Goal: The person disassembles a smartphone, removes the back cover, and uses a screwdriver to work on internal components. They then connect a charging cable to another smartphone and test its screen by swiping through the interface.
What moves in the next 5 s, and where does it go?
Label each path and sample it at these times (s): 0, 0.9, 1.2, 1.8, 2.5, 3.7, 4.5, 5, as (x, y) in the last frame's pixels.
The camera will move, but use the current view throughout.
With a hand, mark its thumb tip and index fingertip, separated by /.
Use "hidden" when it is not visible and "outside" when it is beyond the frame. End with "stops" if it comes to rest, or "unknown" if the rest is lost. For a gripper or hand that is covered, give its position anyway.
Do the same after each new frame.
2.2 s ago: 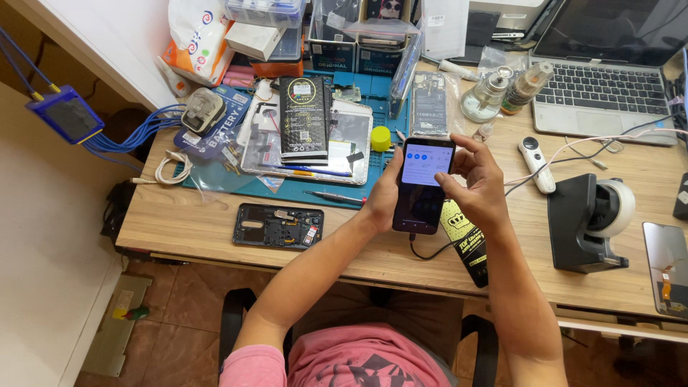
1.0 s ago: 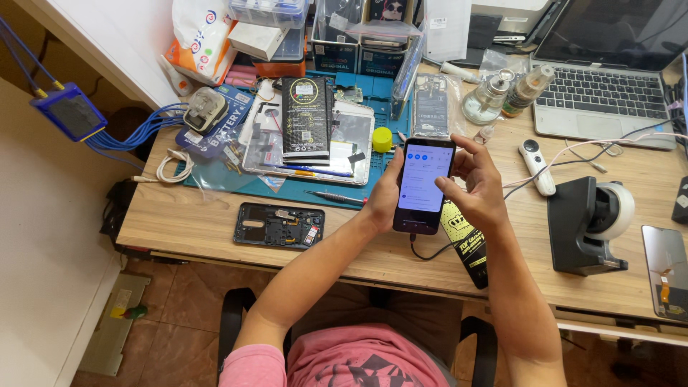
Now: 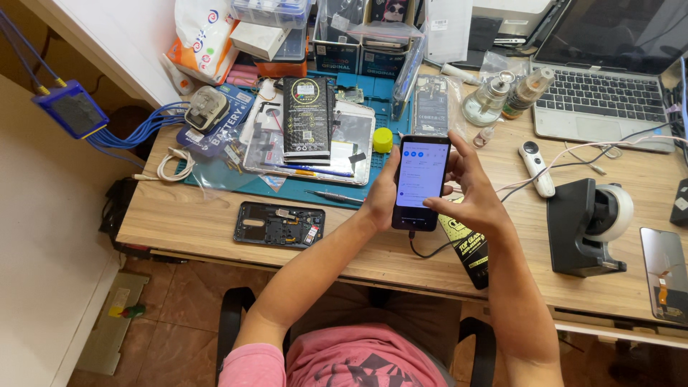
black smartphone: (420, 184) (419, 183) (420, 183) (407, 169) stops
left hand: (404, 149)/(443, 162) (402, 145)/(441, 160) (401, 151)/(433, 159) (381, 143)/(416, 145) (385, 144)/(421, 148) (383, 146)/(419, 150) (382, 146)/(420, 150) (377, 145)/(421, 143)
right hand: (426, 207)/(452, 137) (421, 220)/(456, 136) (440, 182)/(452, 137) (411, 220)/(439, 143) (427, 194)/(439, 143) (451, 172)/(439, 164) (446, 178)/(437, 161) (436, 181)/(435, 155)

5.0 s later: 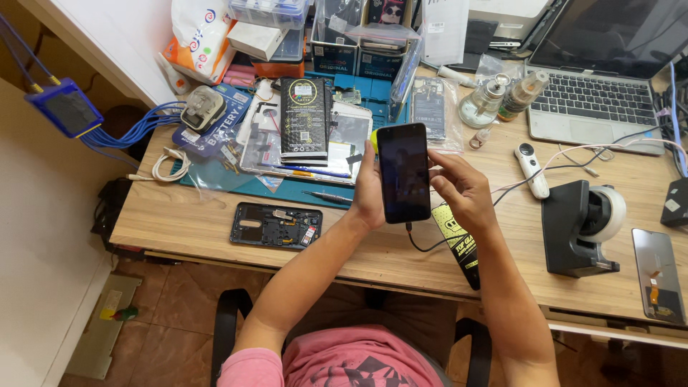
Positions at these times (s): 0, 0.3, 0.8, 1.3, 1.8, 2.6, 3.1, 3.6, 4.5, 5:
black smartphone: (404, 173) (404, 171) (410, 166) (433, 143) (429, 102) (429, 99) (430, 109) stops
yellow and black screen protector: (458, 243) (458, 243) (458, 243) (458, 243) (458, 243) (458, 243) (458, 243) (467, 235) (508, 240) (508, 240)
left hand: (375, 148)/(418, 146) (368, 148)/(415, 149) (383, 150)/(430, 146) (377, 154)/(392, 138) (375, 154)/(388, 135) (374, 154)/(386, 134) (370, 154)/(386, 134) (375, 157)/(389, 136) (403, 161)/(407, 155) (444, 215)/(459, 173)
right hand: (433, 184)/(432, 157) (412, 202)/(434, 148) (405, 212)/(444, 142) (420, 180)/(472, 124) (414, 135)/(451, 86) (408, 126)/(441, 88) (430, 165)/(442, 133) (442, 274)/(453, 250) (447, 273)/(454, 257) (420, 258)/(438, 192)

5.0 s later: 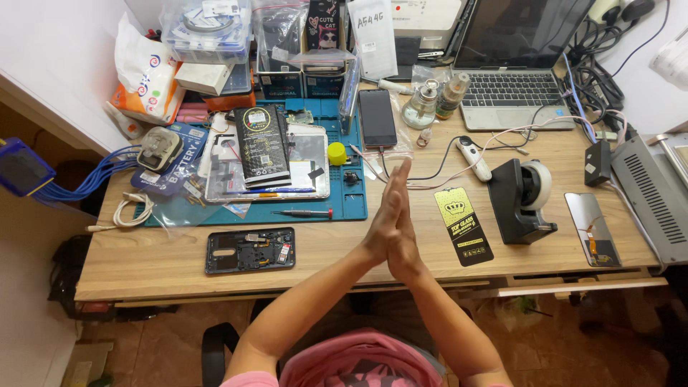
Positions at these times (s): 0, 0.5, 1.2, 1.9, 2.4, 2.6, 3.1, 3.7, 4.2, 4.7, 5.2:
blue phone with black printed screen film: hidden outside outside outside (655, 153) (426, 219) (344, 241) (368, 224) (363, 231) (356, 239) (351, 242)
left hand: (400, 207)/(407, 169) (389, 271)/(390, 248) (383, 267)/(383, 244) (387, 266)/(386, 242) (398, 260)/(396, 234) (405, 264)/(389, 223) (347, 244)/(342, 239) (362, 229)/(366, 219) (364, 235)/(359, 217) (362, 240)/(358, 225) (361, 241)/(356, 230)
right hand: (384, 247)/(389, 186) (454, 293)/(449, 281) outside outside (637, 187)/(683, 168) (434, 246)/(451, 220) (395, 270)/(376, 237) (380, 272)/(394, 232) (396, 298)/(399, 250) (394, 297)/(380, 238) (408, 267)/(380, 226)

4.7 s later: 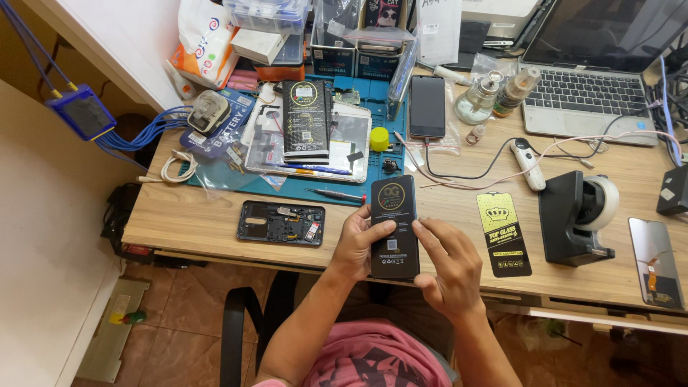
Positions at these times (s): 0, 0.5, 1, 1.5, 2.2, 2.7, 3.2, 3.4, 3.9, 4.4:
blue phone with black printed screen film: (393, 227) (390, 230) (387, 227) (350, 223) (228, 228) (246, 223) (346, 185) (402, 164) (421, 150) (411, 148)
white tissue: (193, 20) (193, 20) (193, 20) (193, 20) outside (227, 3) (416, 142) (493, 179) (498, 185) (534, 132)
left hand: (396, 230)/(393, 213) (394, 231)/(390, 218) (392, 233)/(382, 217) (357, 237)/(347, 217) (232, 236)/(223, 222) (251, 232)/(242, 218) (350, 197)/(340, 177) (401, 175)/(395, 156) (422, 152)/(419, 146) (416, 151)/(405, 143)
right hand: (422, 293)/(415, 230) (441, 265)/(417, 218) (412, 254)/(411, 232) (386, 215)/(385, 206) (169, 8)/(175, 7) outside (438, 126)/(440, 110) (496, 154)/(498, 139) (501, 165)/(495, 153) (538, 99)/(539, 91)

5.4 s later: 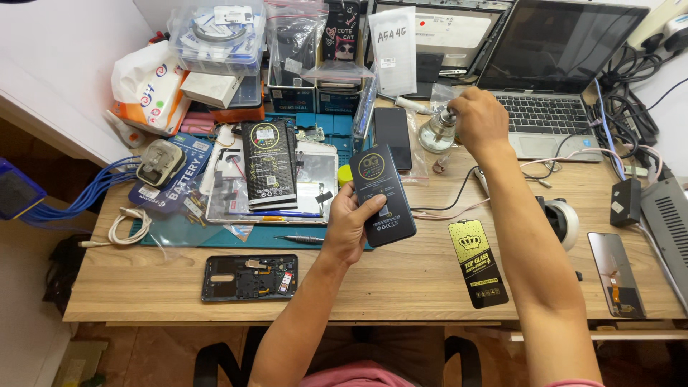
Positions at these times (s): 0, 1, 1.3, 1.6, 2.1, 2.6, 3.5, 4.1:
blue phone with black printed screen film: (382, 196) (385, 207) (386, 222) (381, 225) (382, 230) (385, 233) (386, 234) (389, 242)
white tissue: (454, 110) (447, 233) (440, 239) (435, 242) (416, 216) (419, 235) (420, 221) (434, 213)
left hand: (386, 201)/(373, 187) (387, 219)/(381, 190) (387, 232)/(385, 205) (382, 236)/(380, 208) (384, 238)/(382, 210) (388, 240)/(386, 211) (388, 242)/(388, 214) (390, 249)/(393, 219)
right hand: (460, 115)/(455, 114) (435, 205)/(439, 193) (426, 217)/(430, 212) (427, 215)/(423, 205) (419, 221)/(409, 223) (426, 241)/(413, 244) (423, 224)/(416, 226) (431, 218)/(426, 223)

